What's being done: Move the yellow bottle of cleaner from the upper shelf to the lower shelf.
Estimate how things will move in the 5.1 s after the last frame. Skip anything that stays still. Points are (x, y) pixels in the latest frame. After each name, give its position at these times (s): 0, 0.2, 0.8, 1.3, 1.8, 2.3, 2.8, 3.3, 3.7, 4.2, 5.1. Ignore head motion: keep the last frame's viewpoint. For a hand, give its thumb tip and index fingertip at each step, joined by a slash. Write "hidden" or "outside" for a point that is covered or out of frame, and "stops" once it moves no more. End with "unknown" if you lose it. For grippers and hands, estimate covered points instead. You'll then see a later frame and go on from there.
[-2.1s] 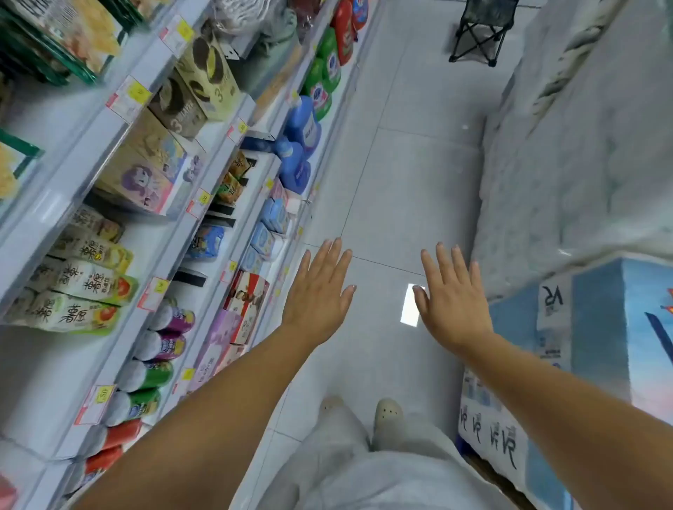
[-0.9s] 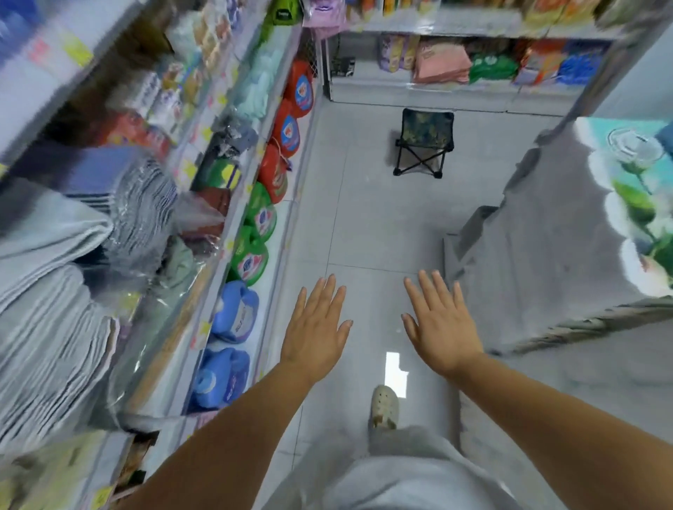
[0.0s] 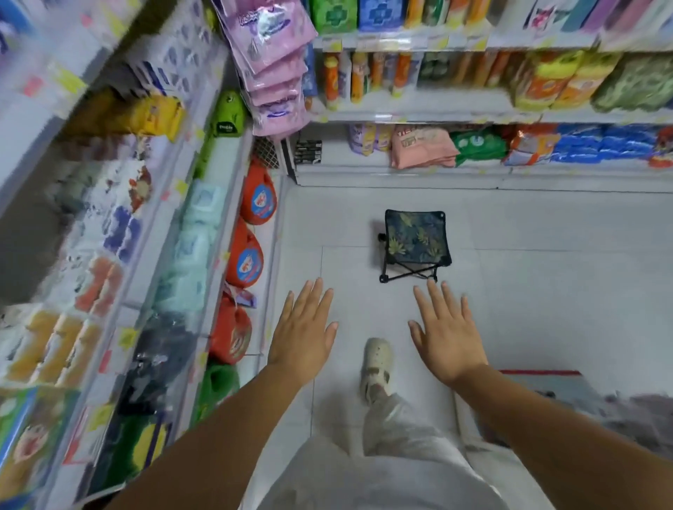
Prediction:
yellow dish soap bottle with yellow cap: (478, 11) (478, 11) (478, 11) (478, 11) (478, 11) (478, 11) (478, 11) (478, 11) (478, 11) (478, 11) (474, 54)
left hand: (333, 321)/(326, 291) (335, 253)/(329, 232) (339, 119)/(338, 112) (364, 63)/(363, 58) (388, 26)/(390, 18) (431, 1)/outside (445, 34)/(439, 26) (433, 49)/(433, 29) (436, 44)/(433, 27) (437, 39)/(437, 24) (434, 40)/(434, 24)
right hand: (413, 319)/(420, 292) (413, 250)/(418, 233) (395, 126)/(404, 126) (408, 62)/(415, 79) (422, 22)/(430, 39) (459, 4)/(465, 16) (470, 29)/(470, 36) (447, 47)/(451, 33) (447, 46)/(451, 31) (480, 5)/outside (462, 70)/(472, 53)

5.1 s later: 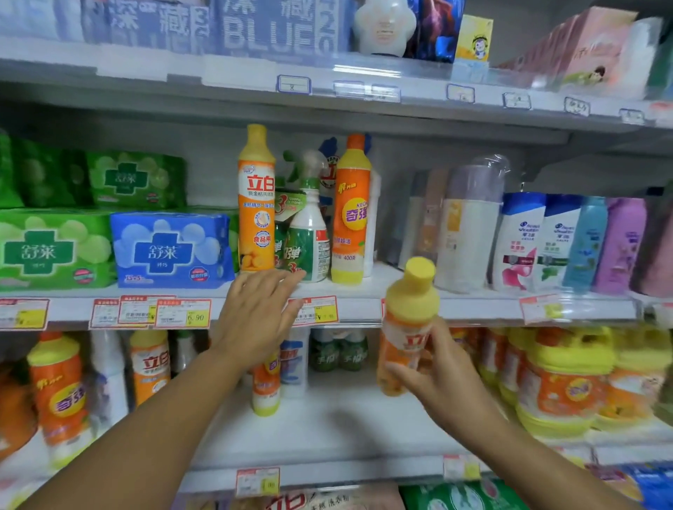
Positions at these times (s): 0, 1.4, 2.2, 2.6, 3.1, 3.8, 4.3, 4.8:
yellow dish soap bottle with yellow cap: (406, 328) (403, 364) stops
orange dish soap bottle with red cap: (351, 210) (351, 210) (350, 208) (401, 172) (477, 373) (469, 373) (469, 369) (469, 365)
yellow dish soap bottle with yellow cap: (257, 202) (257, 202) (257, 202) (257, 202) (257, 202) (257, 202) (257, 202) (278, 185)
left hand: (299, 297)/(299, 270) (297, 298)/(296, 272) (298, 300)/(293, 271) (298, 300)/(296, 270) (337, 302)/(335, 275) (332, 305)/(331, 273) (270, 309)/(270, 274) (271, 310)/(269, 273)
right hand: (385, 367)/(399, 326) (393, 376)/(405, 360) (325, 217)/(368, 209) (356, 210)/(386, 188) (457, 395)/(470, 376) (448, 391)/(467, 379) (257, 226)/(275, 199) (258, 199)/(286, 171)

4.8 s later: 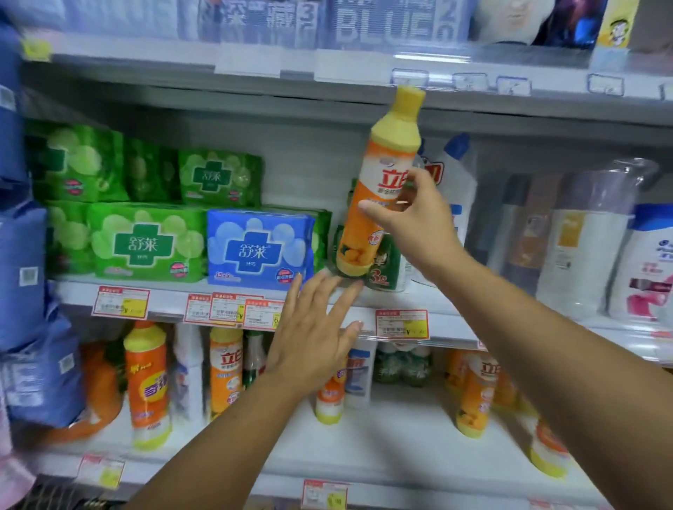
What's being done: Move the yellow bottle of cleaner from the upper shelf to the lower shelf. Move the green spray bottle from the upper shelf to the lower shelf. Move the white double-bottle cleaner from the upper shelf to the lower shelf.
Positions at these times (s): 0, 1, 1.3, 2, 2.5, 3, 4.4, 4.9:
yellow dish soap bottle with yellow cap: (379, 187) (507, 406) stops
green spray bottle twin pack: (385, 263) (385, 263) (385, 263) (381, 225) (476, 355) (418, 404) (419, 397) (419, 397)
white double-bottle cleaner with blue caps: (447, 200) (447, 200) (447, 200) (447, 200) (447, 200) (447, 200) (428, 213) (445, 205)
left hand: (357, 320)/(355, 280) (358, 319)/(349, 282) (360, 320)/(353, 282) (343, 317)/(339, 279) stops
right hand: (359, 202)/(386, 173) (494, 410)/(513, 389) (499, 422)/(514, 413) (368, 243)/(403, 228) (476, 434)/(492, 349) (422, 448)/(435, 398) (424, 249)/(447, 237) (464, 252)/(477, 230)

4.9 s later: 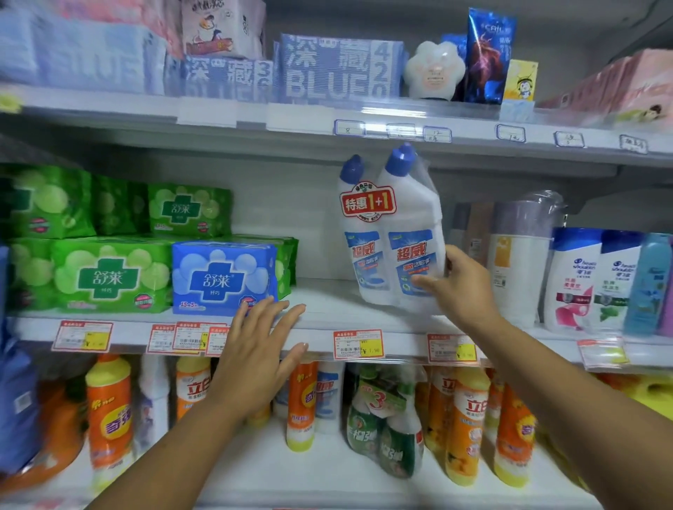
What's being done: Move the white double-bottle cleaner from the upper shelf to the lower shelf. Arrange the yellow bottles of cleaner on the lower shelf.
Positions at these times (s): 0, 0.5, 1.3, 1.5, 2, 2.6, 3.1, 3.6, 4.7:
orange dish soap bottle with red cap: (515, 431) (515, 431) (515, 431) (515, 431) (515, 431) (515, 431) (535, 420) (529, 405) (517, 399)
white double-bottle cleaner with blue caps: (392, 233) (399, 329) (274, 417) (275, 414) (271, 407) stops
left hand: (303, 342)/(298, 307) (283, 385)/(275, 340) (255, 434)/(244, 403) (258, 422)/(249, 402) (282, 449)/(269, 408) (418, 498)/(410, 460) (431, 491)/(421, 467) (433, 492)/(427, 477) (430, 493)/(421, 471)
right hand: (411, 275)/(422, 255) (430, 422)/(432, 379) (294, 463)/(297, 432) (291, 454)/(300, 428) (376, 454)/(381, 429) (515, 465)/(532, 448) (500, 447)/(521, 424) (499, 428)/(523, 406) (501, 425)/(522, 409)

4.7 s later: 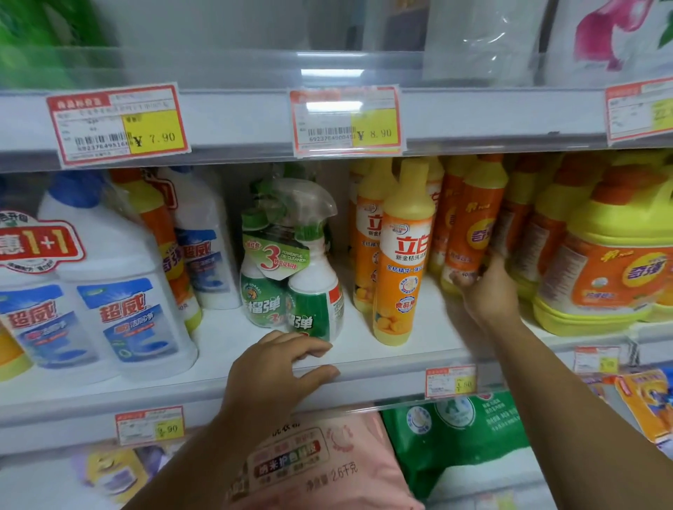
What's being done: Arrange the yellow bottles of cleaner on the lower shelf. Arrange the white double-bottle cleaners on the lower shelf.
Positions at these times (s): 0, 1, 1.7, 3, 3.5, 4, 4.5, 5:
yellow dish soap bottle with yellow cap: (369, 237) (369, 237) (369, 237) (459, 246) (454, 246) (439, 265) stops
orange dish soap bottle with red cap: (474, 224) (488, 209) stops
yellow dish soap bottle with yellow cap: (403, 254) (428, 246) (432, 230) (419, 241) stops
white double-bottle cleaner with blue caps: (74, 284) (74, 284) (74, 284) (74, 284) (74, 284) (74, 284) (89, 270) (92, 271)
left hand: (342, 365)/(334, 339) (307, 366)/(304, 340) (306, 366)/(302, 338) (308, 364)/(303, 338) (307, 367)/(304, 340) (247, 348)/(246, 329) (189, 320)/(39, 265) (168, 324)/(34, 269)
right hand: (451, 272)/(480, 250) (399, 297)/(425, 274) (411, 266)/(440, 263) (427, 289)/(459, 254) (421, 287)/(455, 253) (382, 268)/(402, 249) (225, 313)/(220, 282) (186, 321)/(151, 292)

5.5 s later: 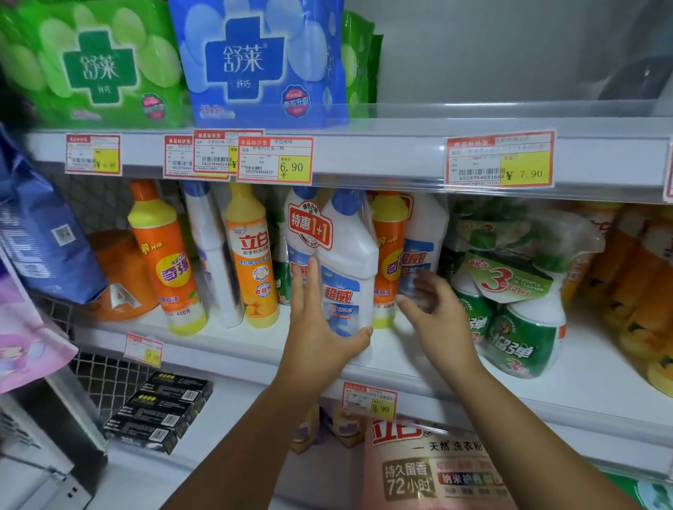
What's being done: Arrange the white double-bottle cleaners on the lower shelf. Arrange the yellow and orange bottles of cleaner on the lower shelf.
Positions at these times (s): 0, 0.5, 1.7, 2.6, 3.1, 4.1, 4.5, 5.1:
white double-bottle cleaner with blue caps: (331, 268) (329, 267) (332, 271) (332, 271) (332, 271) (382, 271) (424, 272) (431, 266)
orange dish soap bottle with red cap: (387, 258) (404, 268) outside outside outside hidden hidden hidden
left hand: (370, 327)/(313, 254) (379, 330)/(315, 258) (590, 422)/(575, 379) (561, 409)/(554, 375) (546, 404)/(542, 369) (301, 364)/(300, 334) (309, 363)/(308, 337) (275, 358)/(274, 334)
right hand: (394, 298)/(411, 272) (382, 302)/(407, 275) outside outside outside (381, 326)/(395, 307) (426, 313)/(454, 298) (311, 256)/(333, 238)

